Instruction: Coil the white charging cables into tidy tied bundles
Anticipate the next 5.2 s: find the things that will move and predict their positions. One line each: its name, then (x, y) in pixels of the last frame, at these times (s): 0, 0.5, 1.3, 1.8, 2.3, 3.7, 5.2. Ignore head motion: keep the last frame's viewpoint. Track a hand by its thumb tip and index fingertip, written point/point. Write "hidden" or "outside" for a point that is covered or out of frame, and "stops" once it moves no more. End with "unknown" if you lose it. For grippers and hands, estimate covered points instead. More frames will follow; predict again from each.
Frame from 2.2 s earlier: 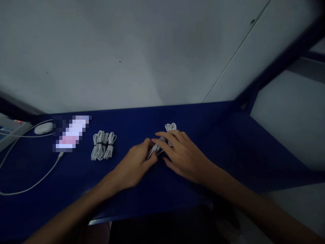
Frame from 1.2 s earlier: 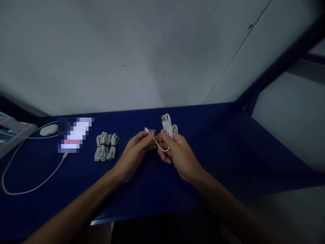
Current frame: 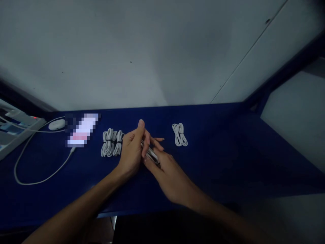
white coiled charging cable: (151, 154) (158, 152) (167, 147) (169, 146) (168, 147) (176, 158) (172, 153)
left hand: (143, 120)/(150, 146) (159, 136)/(149, 154) (171, 149)/(171, 153) (174, 150)/(177, 143) (167, 146)/(175, 145) (171, 157)/(165, 160) (171, 157)/(164, 162)
right hand: (142, 157)/(140, 160) (153, 155)/(155, 165) (171, 150)/(175, 158) (175, 147)/(180, 157) (172, 152)/(176, 159) (174, 153)/(187, 168) (173, 156)/(178, 163)

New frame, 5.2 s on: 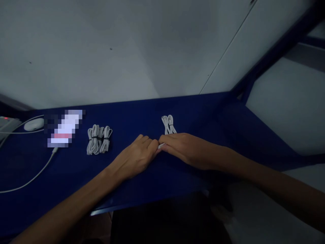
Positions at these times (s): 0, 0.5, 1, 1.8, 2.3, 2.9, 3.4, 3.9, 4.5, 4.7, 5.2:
white coiled charging cable: (160, 146) (164, 150) (158, 143) (148, 124) (155, 130) (157, 132) (156, 135) (162, 142) (154, 141) (151, 138) (155, 132)
black twist tie: hidden hidden hidden hidden (152, 133) (152, 136) (152, 138) (155, 144) (149, 144) (148, 141) (154, 134)
left hand: (160, 150)/(154, 156) (161, 146)/(154, 162) (160, 145)/(156, 154) (146, 126)/(143, 142) (152, 132)/(151, 146) (152, 133)/(153, 150) (150, 132)/(149, 149) (155, 140)/(151, 157) (149, 135)/(138, 155) (149, 131)/(144, 155) (154, 136)/(156, 133)
right hand: (161, 149)/(167, 155) (165, 149)/(170, 150) (158, 145)/(167, 143) (175, 145)/(175, 148) (156, 135)/(164, 134) (153, 137)/(165, 139) (156, 140)/(162, 134) (160, 147)/(152, 135) (154, 143)/(155, 144) (152, 140)/(151, 143) (156, 136)/(156, 136)

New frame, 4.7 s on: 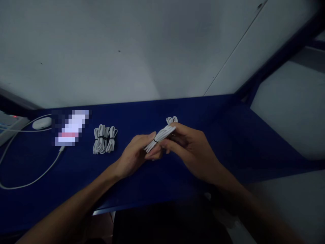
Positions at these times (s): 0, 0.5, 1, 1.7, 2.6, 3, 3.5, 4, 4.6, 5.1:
white coiled charging cable: (158, 138) (162, 132) (158, 128) (148, 121) (153, 127) (159, 132) (160, 133) (160, 132) (171, 149) (170, 146)
black twist tie: (155, 141) (161, 135) (159, 132) (149, 121) (156, 127) (161, 136) (161, 136) (162, 136) hidden hidden
left hand: (156, 131)/(150, 155) (160, 137)/(163, 134) (159, 132)/(161, 130) (149, 122)/(153, 122) (155, 127)/(160, 129) (159, 135)/(163, 133) (159, 136)/(166, 134) (157, 138)/(163, 133) (162, 148)/(169, 141) (162, 147)/(169, 141)
right hand: (159, 141)/(159, 143) (163, 136)/(163, 136) (163, 134)/(162, 134) (165, 156)/(154, 150) (164, 211)/(161, 211) (169, 144)/(165, 141) (167, 135)/(163, 137) (165, 139)/(164, 139) (165, 145)/(167, 151) (166, 145)/(164, 145)

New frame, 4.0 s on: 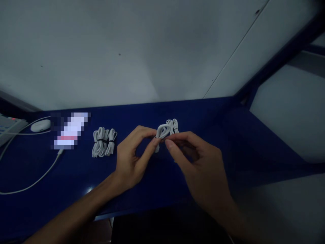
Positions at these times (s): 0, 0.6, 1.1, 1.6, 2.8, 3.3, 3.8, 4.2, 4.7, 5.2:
white coiled charging cable: (161, 136) (172, 153) (171, 149) (162, 139) (159, 136) (156, 134) (150, 130) (144, 130) (141, 132) (144, 132)
black twist tie: (162, 140) hidden hidden (163, 142) (161, 140) hidden hidden hidden (141, 136) (144, 137)
left hand: (158, 142)/(163, 137) (163, 152)/(170, 145) (163, 150)/(170, 145) (160, 145)/(164, 141) (157, 141)/(159, 138) (157, 138)/(159, 137) (152, 131)/(155, 132) (153, 130)/(154, 135) (157, 134)/(158, 140) (161, 136)/(158, 144)
right hand: (166, 143)/(165, 143) (166, 149)/(168, 155) (166, 149)/(165, 149) (166, 145)/(165, 147) (173, 144)/(171, 146) (213, 115)/(214, 117) (212, 112)/(212, 114) (169, 139)/(169, 148) (168, 135)/(165, 145) (175, 138)/(173, 143)

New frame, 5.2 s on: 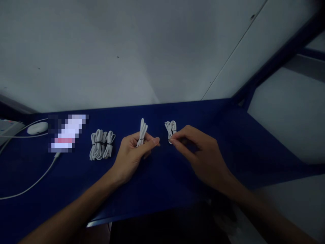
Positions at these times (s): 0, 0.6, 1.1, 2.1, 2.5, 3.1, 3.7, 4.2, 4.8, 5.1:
white coiled charging cable: (142, 134) (148, 139) (152, 141) (147, 138) (146, 134) (153, 140) (146, 137) (140, 134) (148, 141) (147, 140)
black twist tie: (142, 139) (145, 144) (148, 146) (144, 141) (145, 137) hidden hidden hidden hidden hidden
left hand: (160, 139)/(156, 147) (164, 145)/(161, 152) (166, 148)/(160, 156) (158, 142)/(155, 148) (145, 123)/(157, 132) (146, 126)/(162, 140) (160, 136)/(161, 141) (157, 137)/(153, 143) (163, 146)/(161, 152) (164, 147)/(161, 152)
right hand: (173, 140)/(171, 145) (168, 145)/(168, 151) (170, 150)/(170, 155) (168, 151)/(165, 151) (165, 141)/(163, 138) (155, 149)/(147, 147) (165, 140)/(167, 145) (163, 137)/(164, 142) (171, 152)/(167, 146) (175, 150)/(169, 151)

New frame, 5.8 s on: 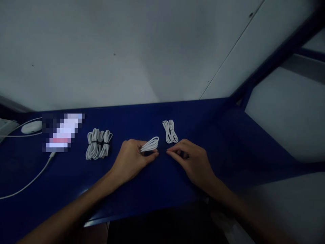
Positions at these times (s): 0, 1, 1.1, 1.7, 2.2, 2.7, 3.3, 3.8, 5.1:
white coiled charging cable: (149, 145) (132, 130) (132, 130) (133, 131) stops
left hand: (159, 151)/(155, 155) (145, 135)/(142, 137) stops
right hand: (169, 152)/(167, 152) (170, 173)/(162, 159) (169, 172)/(160, 156) (167, 173)/(159, 152) (166, 173)/(158, 152) (165, 173)/(157, 152) (202, 137)/(198, 133) (210, 119)/(210, 122) (164, 146)/(164, 149)

